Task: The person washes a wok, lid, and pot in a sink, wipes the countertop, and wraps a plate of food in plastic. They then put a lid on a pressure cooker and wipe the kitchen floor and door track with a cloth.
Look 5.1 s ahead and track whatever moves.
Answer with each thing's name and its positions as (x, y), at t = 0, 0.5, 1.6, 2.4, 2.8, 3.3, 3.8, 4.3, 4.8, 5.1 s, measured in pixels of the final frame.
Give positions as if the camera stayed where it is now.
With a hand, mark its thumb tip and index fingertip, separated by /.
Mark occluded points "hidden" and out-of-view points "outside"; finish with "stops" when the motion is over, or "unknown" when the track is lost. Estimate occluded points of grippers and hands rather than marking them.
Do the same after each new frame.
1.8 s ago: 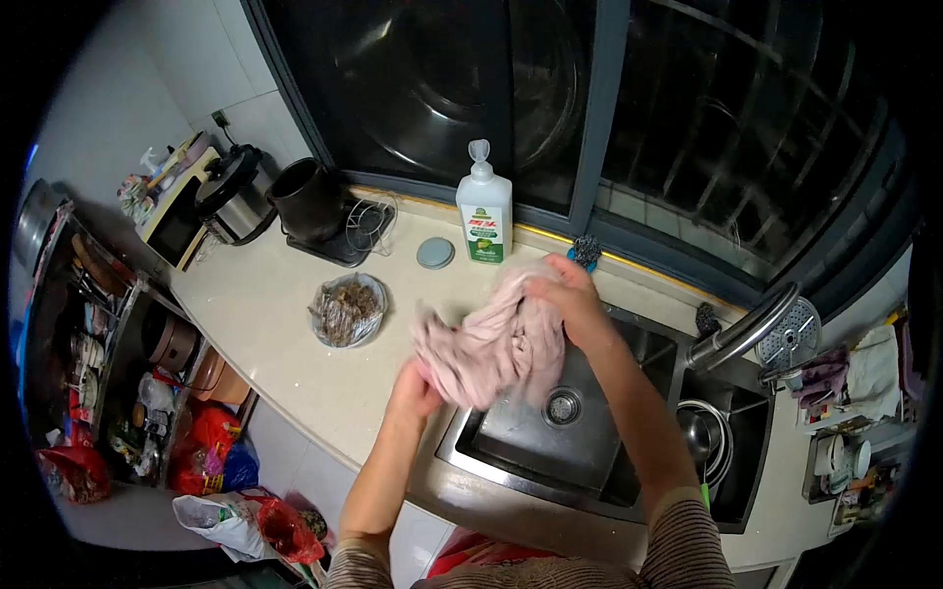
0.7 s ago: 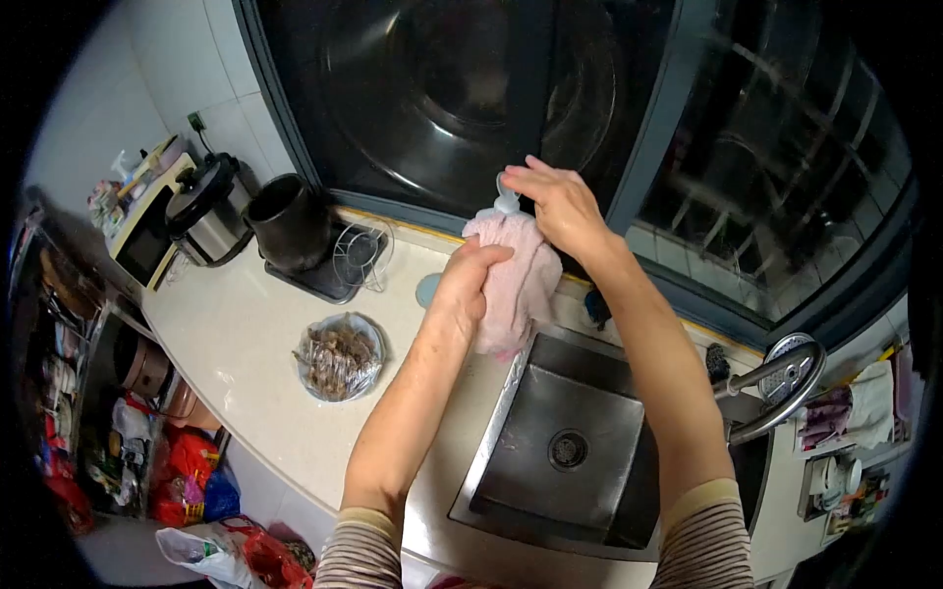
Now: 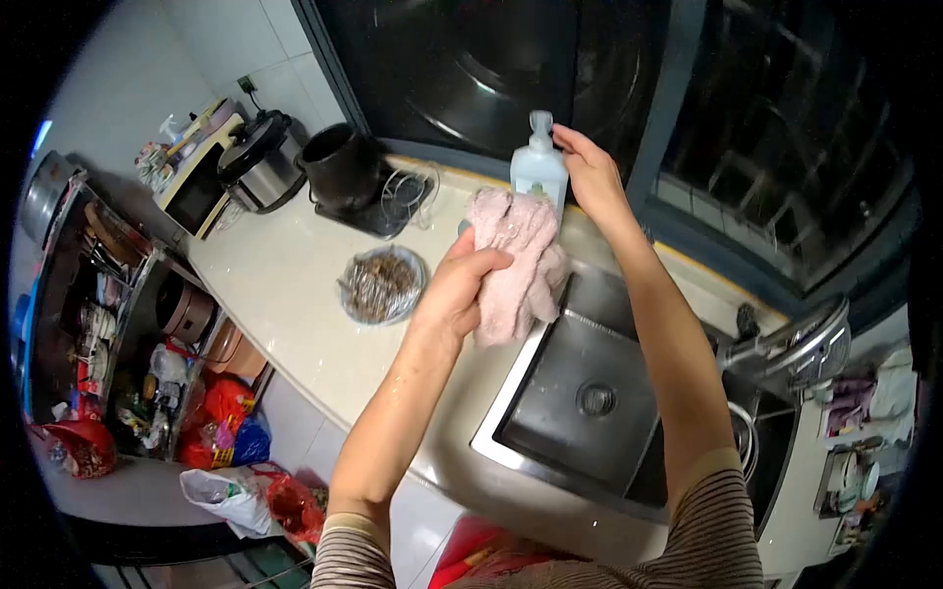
pink cloth: (516, 265) outside (530, 536) (554, 494) (465, 510) (569, 511) (561, 496) (595, 536) outside (610, 574)
left hand: (510, 261)/(514, 217) outside/(542, 588) (505, 554)/(515, 542) (549, 516)/(559, 507) (466, 536)/(470, 526) (567, 526)/(574, 520) (555, 508)/(563, 499) (590, 551)/(598, 544) outside (583, 576)/(590, 575)
right hand: (570, 155)/(556, 131) outside/(541, 576) (536, 564)/(540, 556) (560, 524)/(568, 516) (484, 535)/(481, 529) (565, 540)/(577, 534) (572, 510)/(575, 503) (608, 550)/(612, 544) outside (604, 588)/(616, 585)

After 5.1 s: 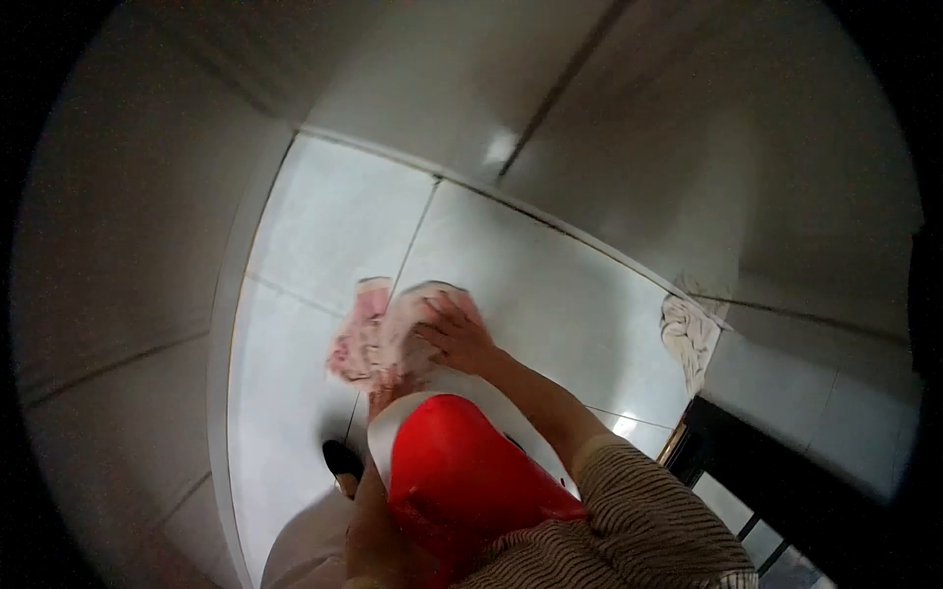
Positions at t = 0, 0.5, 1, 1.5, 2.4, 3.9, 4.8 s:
pink cloth: (398, 334) (579, 290) (564, 348) (612, 371) (570, 277) (336, 324) (206, 329)
left hand: (405, 394)/(404, 377) (578, 337)/(584, 327) (530, 391)/(526, 380) (600, 420)/(610, 408) (574, 322)/(577, 310) (332, 341)/(333, 341) (199, 353)/(187, 335)
right hand: (434, 353)/(418, 326) (612, 340)/(629, 317) (562, 384)/(577, 353) (618, 426)/(642, 415) (600, 321)/(624, 306) (337, 324)/(325, 308) (230, 328)/(222, 311)

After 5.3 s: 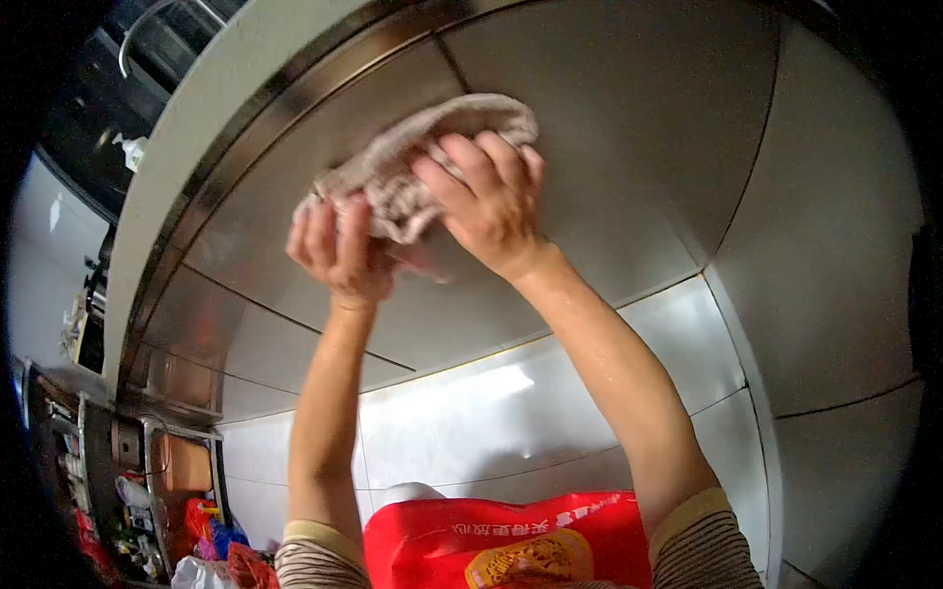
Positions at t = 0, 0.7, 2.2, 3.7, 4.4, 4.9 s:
pink cloth: (413, 169) (295, 259) (780, 277) (875, 463) (653, 311) (522, 415)
left hand: (372, 218)/(364, 199) (288, 293)/(258, 284) (771, 306)/(763, 280) (830, 496)/(844, 486) (655, 324)/(654, 310) (518, 444)/(516, 430)
right hand: (442, 195)/(425, 168) (326, 241)/(279, 240) (778, 297)/(783, 271) (811, 514)/(829, 513) (671, 336)/(673, 306) (550, 421)/(535, 416)

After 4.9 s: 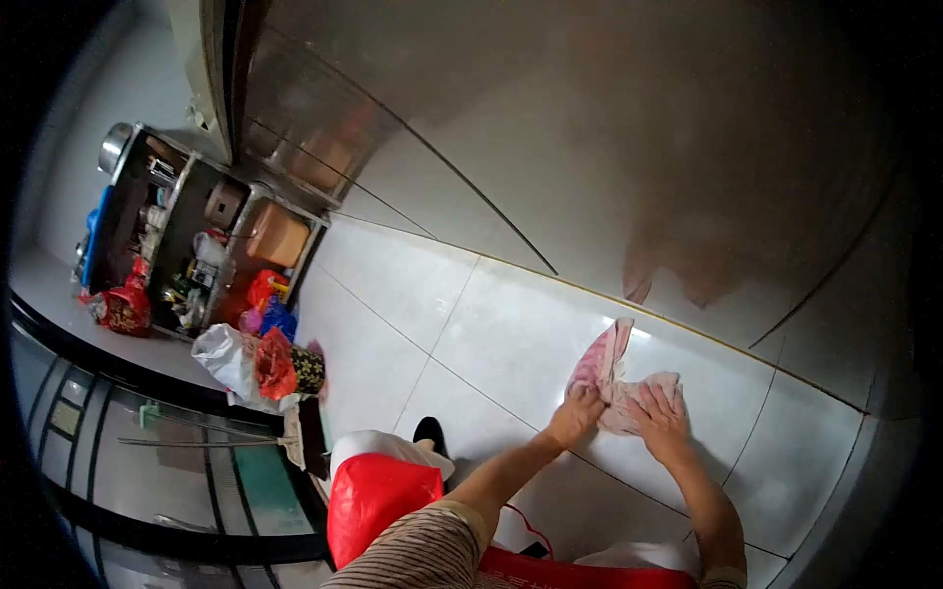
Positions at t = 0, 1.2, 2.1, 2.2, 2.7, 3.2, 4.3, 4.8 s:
pink cloth: (622, 390) (474, 291) (439, 237) (445, 248) (333, 152) (330, 142) (282, 138) (245, 154)
left hand: (594, 415)/(604, 400) (462, 287)/(467, 276) (430, 251)/(431, 236) (426, 259)/(427, 245) (332, 161)/(322, 150) (307, 156)/(294, 149) (282, 155)/(273, 148) (250, 150)/(241, 150)
right hand: (642, 420)/(634, 403) (480, 316)/(481, 302) (446, 244)/(435, 234) (460, 255)/(451, 244) (354, 146)/(334, 145) (378, 136)/(355, 120) (279, 159)/(262, 135) (248, 154)/(239, 150)

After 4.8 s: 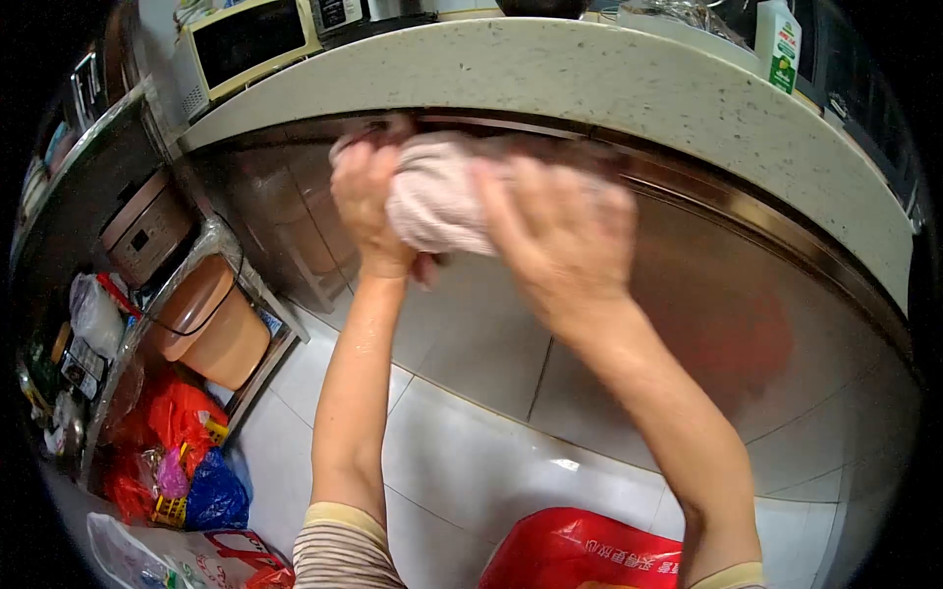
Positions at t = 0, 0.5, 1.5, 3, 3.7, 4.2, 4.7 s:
pink cloth: (449, 191) (612, 436) (728, 418) (366, 300) (300, 242) (380, 439) (400, 452)
left hand: (436, 181)/(399, 154) (582, 441)/(590, 421) (718, 423)/(734, 414) (377, 308)/(336, 292) (313, 244)/(283, 229) (375, 448)/(371, 433) (392, 452)/(387, 443)
right hand: (518, 220)/(495, 173) (647, 452)/(633, 437) (771, 428)/(782, 420) (386, 319)/(368, 298) (317, 244)/(301, 229) (404, 435)/(393, 423) (435, 476)/(430, 461)

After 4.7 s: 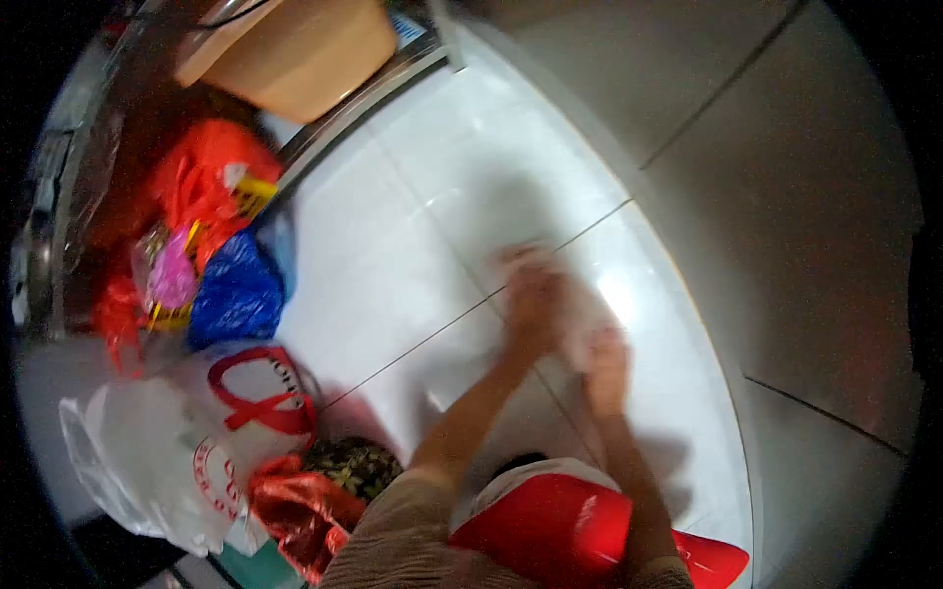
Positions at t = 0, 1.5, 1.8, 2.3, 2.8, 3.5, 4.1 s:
pink cloth: (567, 306) (675, 393) (660, 406) (698, 375) (503, 238) (535, 147) (674, 311)
left hand: (563, 310)/(560, 291) (679, 384)/(694, 375) (668, 388)/(674, 395) (723, 350)/(711, 325) (463, 284)/(462, 236) (552, 157)/(530, 108) (669, 356)/(691, 340)
right hand: (594, 360)/(597, 336) (645, 441)/(662, 423) (637, 452)/(660, 427) (706, 447)/(744, 416) (561, 299)/(551, 270) (576, 206)/(568, 171) (665, 401)/(679, 376)

